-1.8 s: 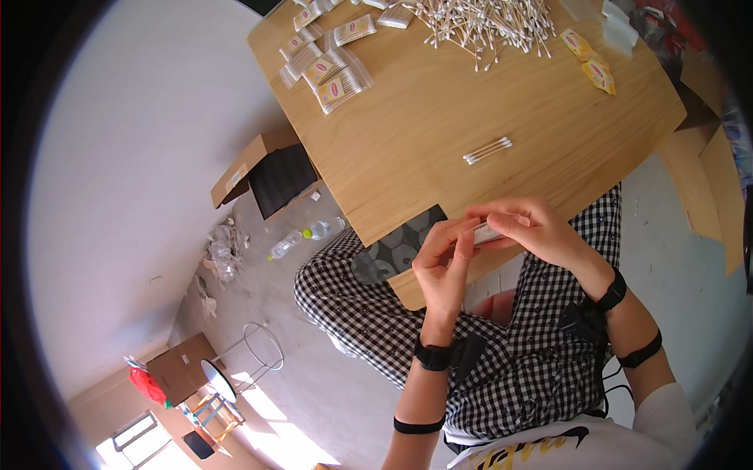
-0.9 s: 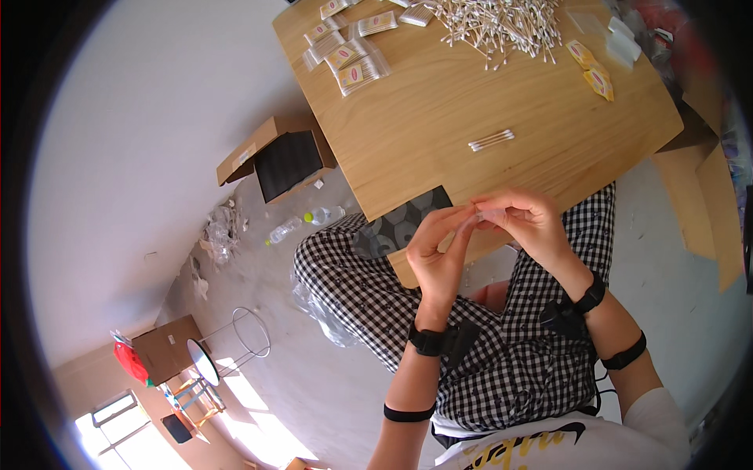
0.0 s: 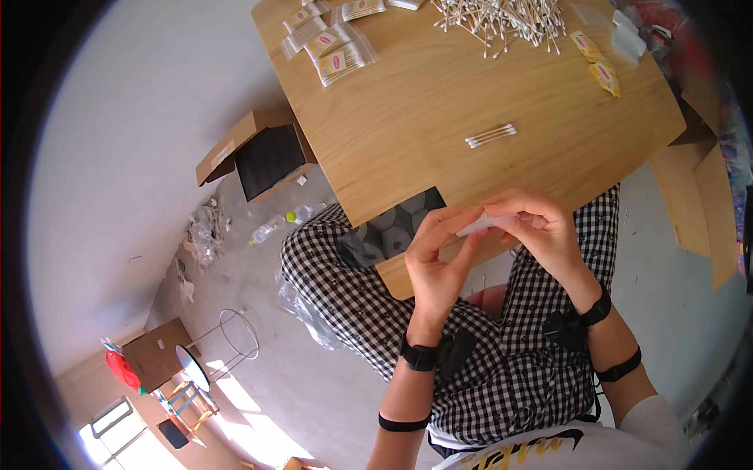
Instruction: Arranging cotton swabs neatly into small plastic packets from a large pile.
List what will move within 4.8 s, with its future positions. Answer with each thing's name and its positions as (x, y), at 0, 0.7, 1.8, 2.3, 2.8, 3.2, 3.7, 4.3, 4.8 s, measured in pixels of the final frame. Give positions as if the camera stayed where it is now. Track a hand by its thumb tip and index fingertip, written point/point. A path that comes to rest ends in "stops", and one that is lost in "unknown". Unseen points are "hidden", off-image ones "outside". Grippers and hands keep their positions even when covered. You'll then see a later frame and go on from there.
clear packet of cotton swabs with yellow label: (482, 224) (485, 222) (498, 223) (501, 238) (493, 240) (504, 241) (510, 221) (502, 239) (501, 275)
left hand: (478, 234)/(474, 211) (477, 231)/(476, 219) (483, 232)/(483, 222) (486, 235)/(488, 227) (485, 247)/(481, 227) (489, 245)/(492, 236) (489, 233)/(491, 225) (489, 242)/(490, 232) (507, 292)/(483, 249)
right hand: (498, 217)/(489, 210) (490, 221)/(488, 215) (515, 224)/(507, 219) (518, 228)/(511, 225) (511, 237)/(504, 227) (506, 235)/(504, 232) (511, 226)/(510, 223) (510, 234)/(508, 230) (535, 263)/(532, 253)

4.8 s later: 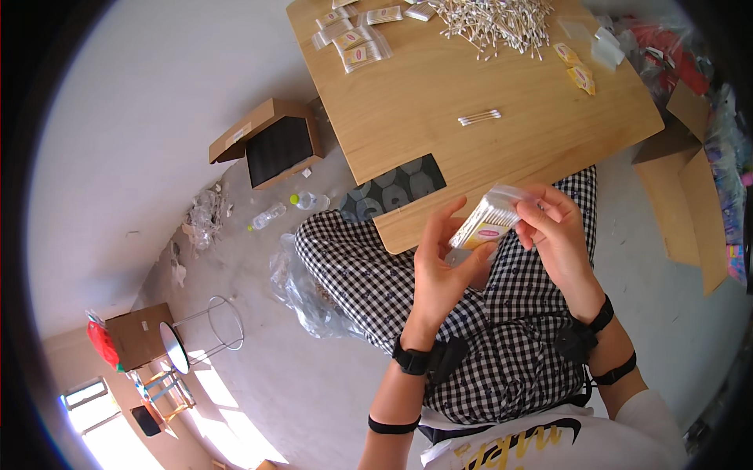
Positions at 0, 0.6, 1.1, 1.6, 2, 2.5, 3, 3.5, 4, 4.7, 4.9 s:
clear packet of cotton swabs with yellow label: (486, 224) (515, 258) (513, 276) (486, 274) (510, 272) (524, 294) (524, 327) (523, 336) (522, 345) (510, 298) (503, 286)
left hand: (492, 243)/(470, 204) (529, 328)/(488, 231) (520, 313)/(494, 247) (490, 287)/(463, 259) (496, 291)/(473, 266) (499, 310)/(475, 287) (493, 336)/(477, 326) (485, 346)/(476, 338) (490, 341)/(485, 320) (486, 311)/(484, 265) (476, 299)/(476, 263)
right hand: (515, 210)/(513, 205) (529, 206)/(520, 214) (507, 229)/(491, 238) (510, 247)/(491, 257) (567, 263)/(555, 255) (565, 284)/(569, 269) (545, 381)/(568, 332) (535, 399)/(565, 359) (516, 419)/(548, 390) (546, 250)/(534, 242) (556, 254)/(532, 232)

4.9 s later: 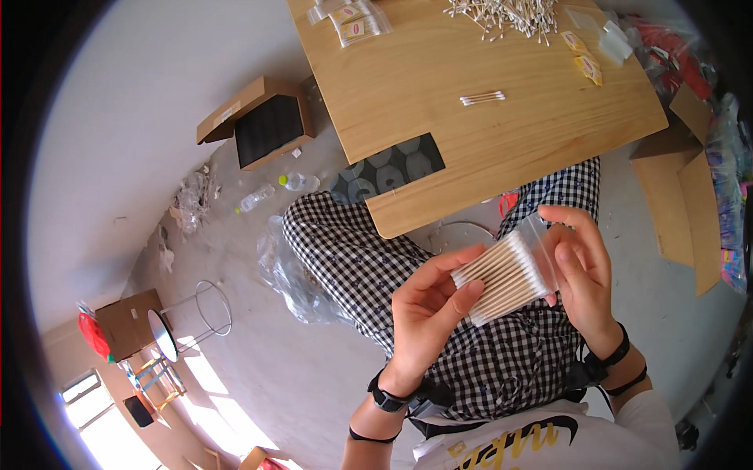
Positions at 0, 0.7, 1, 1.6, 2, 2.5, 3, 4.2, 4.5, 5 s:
clear packet of cotton swabs with yellow label: (507, 276) (522, 261) (515, 272) (533, 294) (537, 300) (531, 297) (533, 297) (530, 310) (533, 310) (540, 316)
left hand: (479, 289)/(479, 250) (499, 317)/(489, 263) (506, 300)/(493, 260) (525, 315)/(525, 281) (492, 321)/(499, 291) (487, 315)/(489, 288) (504, 314)/(507, 295) (531, 328)/(531, 307) (528, 334)/(529, 317) (494, 327)/(497, 300)
right hand: (564, 245)/(539, 220) (546, 258)/(548, 255) (554, 249)/(554, 243) (583, 266)/(574, 257) (582, 258)/(575, 258) (571, 246)/(569, 255) (559, 271)/(566, 269) (542, 341)/(564, 305) (548, 350)/(564, 312) (589, 337)/(589, 301)

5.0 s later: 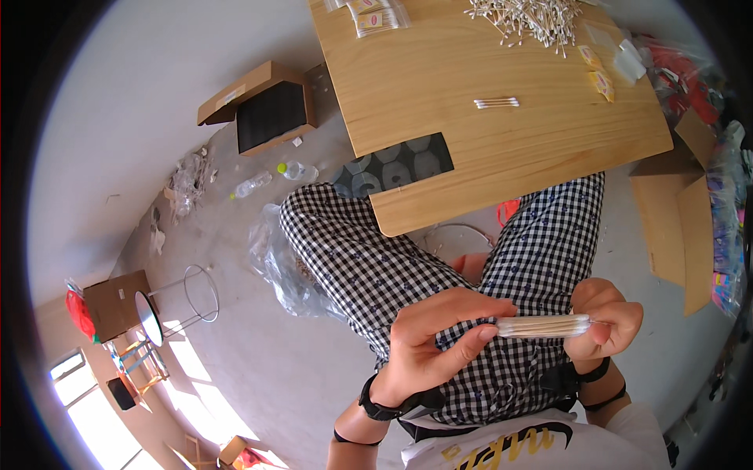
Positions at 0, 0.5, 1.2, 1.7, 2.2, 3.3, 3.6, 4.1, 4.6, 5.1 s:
clear packet of cotton swabs with yellow label: (542, 327) (532, 342) (531, 356) (535, 355) (548, 318) (543, 327) (535, 334) (533, 311) (530, 320) (535, 311)
left hand: (496, 335)/(500, 308) (491, 349)/(499, 314) (481, 351)/(499, 315) (492, 358)/(503, 320) (517, 337)/(528, 309) (498, 338)/(512, 315) (532, 348)/(545, 318) (521, 329)/(519, 297) (507, 320)/(504, 276) (492, 313)/(493, 305)
right hand: (589, 349)/(589, 314) (536, 400)/(567, 371) (512, 422)/(550, 405) (542, 416)/(573, 381) (551, 259)/(538, 282) (586, 324)/(587, 301) (566, 354)/(572, 317) (534, 341)/(537, 286) (547, 287)/(505, 275) (571, 280)/(506, 262)

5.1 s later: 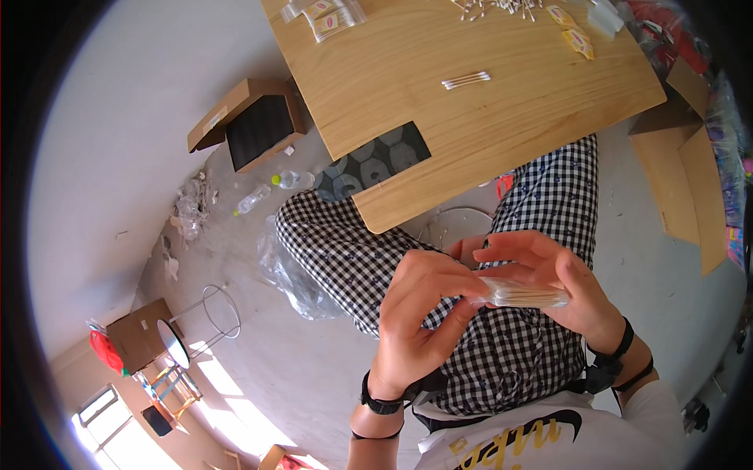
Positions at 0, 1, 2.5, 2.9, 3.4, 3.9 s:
clear packet of cotton swabs with yellow label: (525, 295) (503, 284) (474, 242) (494, 301) (524, 358) (535, 379)
left hand: (480, 300)/(478, 292) (486, 309)/(471, 290) (487, 292)/(478, 282) (497, 316)/(477, 287) (517, 359)/(515, 317) (527, 377)/(533, 347)
right hand: (560, 258)/(492, 245) (503, 293)/(502, 267) (490, 291)/(496, 270) (531, 278)/(532, 274) (544, 317)/(538, 319) (550, 337)/(541, 340)

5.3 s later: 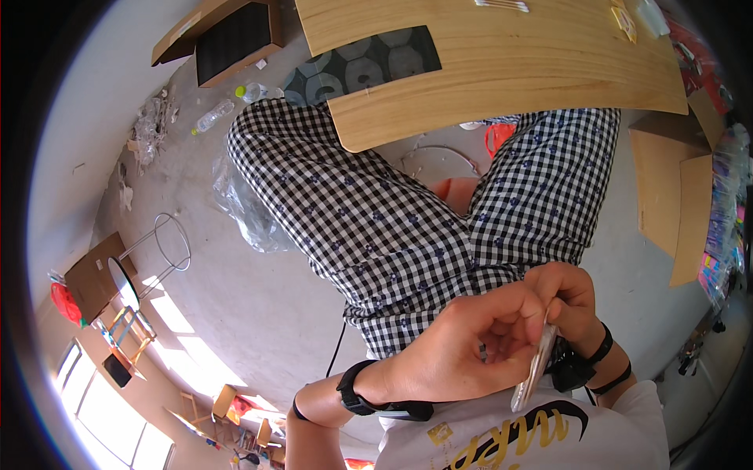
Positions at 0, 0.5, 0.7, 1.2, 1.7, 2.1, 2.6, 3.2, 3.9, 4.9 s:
clear packet of cotton swabs with yellow label: (535, 365) (535, 318) (537, 324) (535, 315) (538, 319) (533, 319) (536, 316) (539, 315) (532, 312) (569, 273)
left hand: (527, 364)/(531, 334) (498, 333)/(505, 322) (494, 334)/(508, 323) (489, 329)/(501, 324) (493, 330)/(505, 324) (500, 323)/(508, 316) (503, 319)/(512, 309) (503, 324)/(516, 312) (514, 329)/(522, 298) (517, 288)/(544, 243)
right hand: (558, 308)/(541, 312) (591, 314)/(578, 292) (569, 349)/(577, 314) (547, 351)/(568, 323) (541, 362)/(561, 332) (540, 339)/(550, 321) (547, 328)/(538, 317) (540, 326)/(534, 318) (555, 313)/(553, 307) (636, 308)/(637, 274)

